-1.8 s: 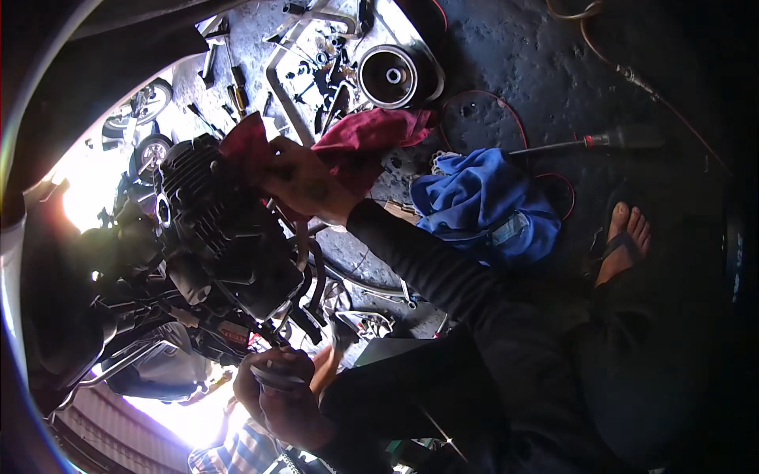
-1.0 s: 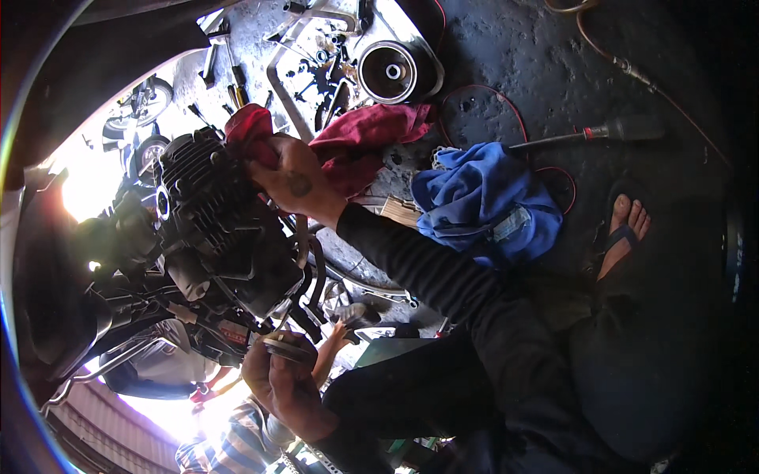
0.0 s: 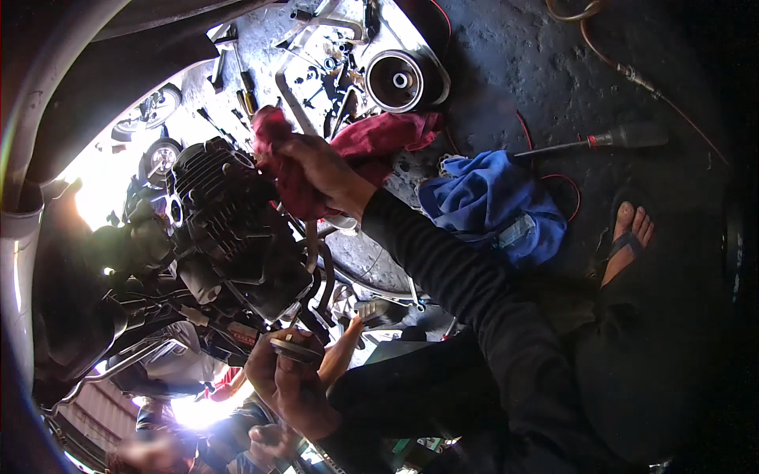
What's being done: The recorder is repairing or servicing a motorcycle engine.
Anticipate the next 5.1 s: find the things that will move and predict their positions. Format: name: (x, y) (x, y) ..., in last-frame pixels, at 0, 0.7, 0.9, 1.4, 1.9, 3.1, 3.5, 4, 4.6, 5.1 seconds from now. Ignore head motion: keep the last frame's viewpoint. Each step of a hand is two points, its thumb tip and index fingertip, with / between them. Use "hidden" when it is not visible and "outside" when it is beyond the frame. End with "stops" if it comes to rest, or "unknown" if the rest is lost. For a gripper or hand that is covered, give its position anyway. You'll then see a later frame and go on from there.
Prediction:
round metal valve cap: (296, 348) (300, 345) (296, 346) (295, 352) (299, 345) (311, 338) (309, 340) (302, 343) (305, 334) (304, 347)
left hand: (273, 356)/(274, 333) (284, 354)/(290, 331) (281, 356)/(289, 335) (288, 362)/(290, 332) (286, 351)/(282, 328) (297, 350)/(301, 323) (295, 348)/(297, 327) (288, 350)/(287, 327) (294, 341)/(300, 321) (293, 357)/(299, 334)
right hand: (268, 153)/(257, 149) (271, 147)/(265, 152) (256, 164)/(246, 158) (258, 150)/(253, 151) (265, 158)/(262, 165) (276, 156)/(264, 154) (259, 151)/(256, 156) (263, 153)/(262, 160) (268, 184)/(262, 173) (259, 184)/(254, 164)

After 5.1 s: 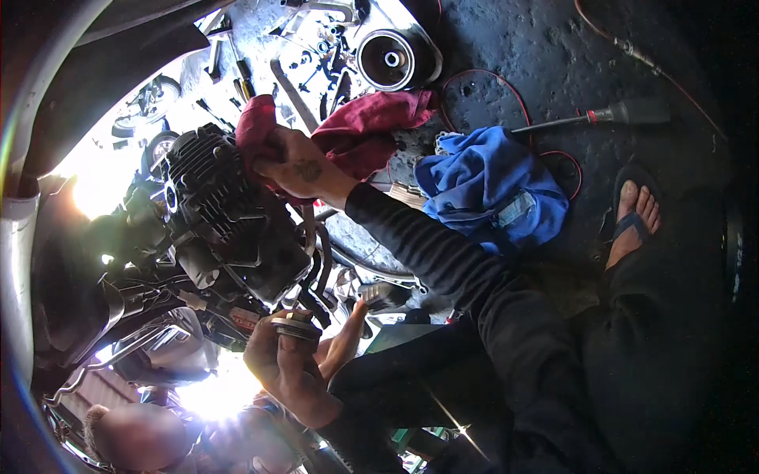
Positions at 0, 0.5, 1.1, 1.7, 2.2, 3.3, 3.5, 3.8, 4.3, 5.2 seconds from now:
red cloth: (342, 133) (358, 128) (352, 132) (354, 131) (385, 147) (532, 107) stops
round metal valve cap: (296, 327) (296, 325) (297, 321) (299, 309) (293, 360) (323, 293) (326, 288) (333, 299) (280, 164) (241, 133)
left hand: (284, 336)/(293, 314) (283, 333)/(285, 307) (285, 325)/(278, 301) (282, 314)/(274, 295) (272, 364)/(280, 336) (309, 297)/(293, 292) (315, 291)/(303, 281) (325, 307)/(317, 296) (299, 327)/(286, 315) (425, 306)/(413, 292)
right hand: (254, 167)/(249, 148) (301, 139)/(297, 141) (260, 162)/(265, 155) (266, 158)/(262, 140) (377, 113)/(364, 114) (326, 266)/(312, 270) (333, 269)/(318, 273) (345, 279)/(329, 284) (283, 159)/(270, 159) (247, 131)/(239, 126)

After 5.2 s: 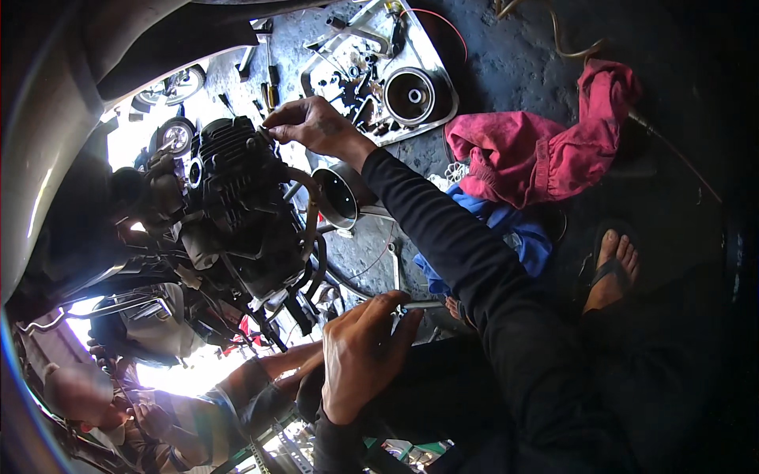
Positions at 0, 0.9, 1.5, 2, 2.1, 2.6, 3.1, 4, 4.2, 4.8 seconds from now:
round metal valve cap: (267, 134) (267, 137) (266, 141) (264, 140) (260, 142) (265, 136) (267, 136) (263, 134) (257, 138) (250, 137)
left hand: (411, 315)/(402, 300) (398, 298)/(388, 290) (392, 301)/(386, 291) (393, 300)/(385, 290) (391, 301)/(383, 291) (397, 298)/(387, 289) (398, 296)/(388, 284) (399, 299)/(393, 289) (396, 297)/(389, 288) (395, 304)/(385, 296)
right hand: (273, 133)/(266, 126) (274, 133)/(267, 128) (274, 138)/(266, 129) (270, 133)/(271, 129) (265, 132)/(274, 137) (270, 123)/(282, 133) (262, 124)/(282, 135) (262, 126)/(271, 132) (258, 128)/(270, 138) (259, 131)/(266, 130)

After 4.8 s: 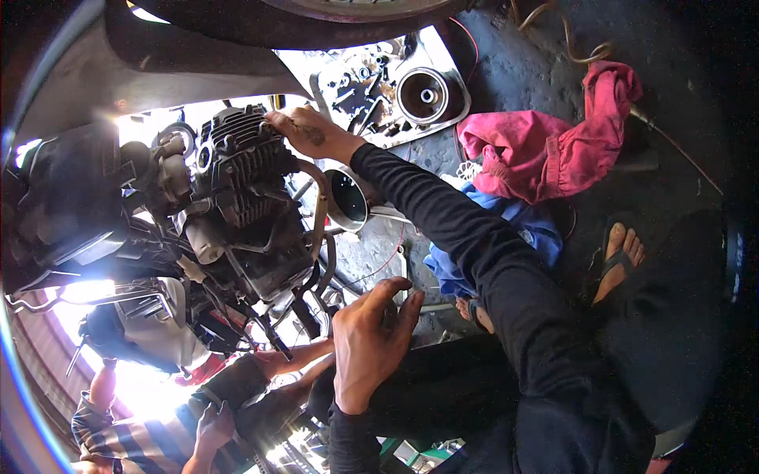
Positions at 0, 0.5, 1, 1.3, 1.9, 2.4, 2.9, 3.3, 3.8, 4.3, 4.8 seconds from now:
red cloth: (546, 152) (546, 152) (546, 152) (546, 152) (546, 152) (546, 152) (542, 145) hidden (671, 79) (677, 83) (677, 83)
blue cloth with white netting: (506, 231) (506, 231) (506, 231) (489, 232) (665, 131) (643, 17) stops
large silver ring wrench: (404, 267) (404, 267) (404, 267) (404, 267) (404, 267) (404, 267) (404, 267) (404, 267) (404, 267) (404, 267) (387, 291)
left hand: (415, 298)/(405, 290) (424, 294)/(414, 283) (336, 359)/(313, 336) (419, 292)/(405, 265) (548, 316)/(561, 283) (506, 318)/(499, 306) (473, 304)/(467, 294) (454, 317)/(451, 299) (432, 330)/(425, 320) (396, 290)/(389, 292) (411, 282)/(408, 284)
right hand: (273, 124)/(277, 126) (267, 118)/(277, 143) (334, 209)/(351, 206) (488, 279)/(491, 274) unknown

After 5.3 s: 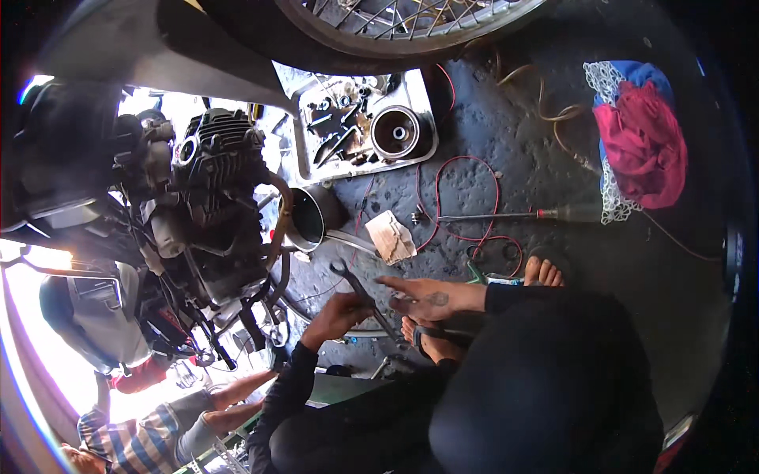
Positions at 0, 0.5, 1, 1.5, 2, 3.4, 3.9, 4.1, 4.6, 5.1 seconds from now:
large silver ring wrench: (368, 302) (315, 167) (300, 165) (298, 162) (300, 168) (299, 170) (300, 160) (300, 160) (354, 167) (437, 248)
left hand: (370, 310)/(371, 308) (342, 279)/(348, 282) stops
right hand: (392, 308)/(390, 300) (321, 196)/(315, 173) (297, 186)/(290, 166) (295, 179)/(287, 155) (301, 195)/(292, 166) (297, 188)/(289, 163) (305, 173)/(288, 151) (304, 174)/(290, 160) (312, 148)/(307, 165) (328, 188)/(332, 180)

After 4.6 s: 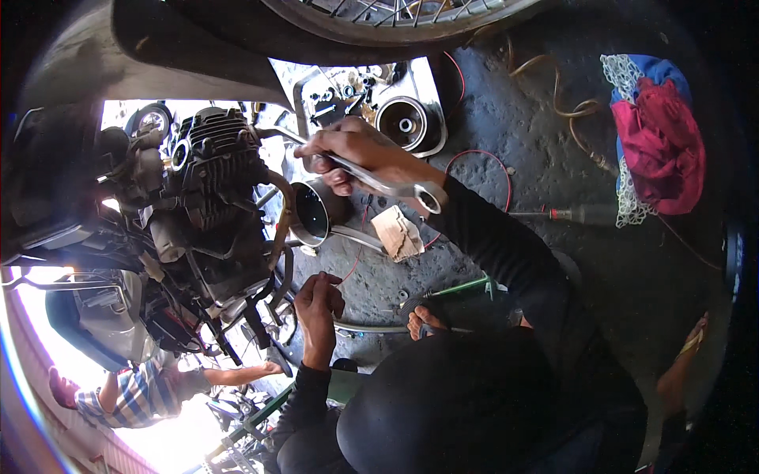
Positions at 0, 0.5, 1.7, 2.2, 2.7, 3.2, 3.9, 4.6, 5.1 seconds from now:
large silver ring wrench: (353, 169) (444, 249) (444, 249) (444, 249) (444, 249) (444, 249) (426, 233) (291, 156) (289, 144)
left hand: (323, 276)/(338, 282) (344, 279)/(359, 287) (341, 279)/(357, 287) (341, 282)/(357, 289) (346, 276)/(362, 284) (353, 274)/(368, 282) (394, 286)/(401, 296) (386, 300)/(396, 309) (384, 301)/(395, 309)
right hand: (310, 147)/(305, 165) (330, 187)/(334, 177) (264, 135)/(265, 137) (256, 131)/(259, 138) (254, 128)/(264, 148) (269, 135)/(283, 157) (430, 228)/(432, 223) (291, 166)/(292, 163) (286, 158)/(292, 149)

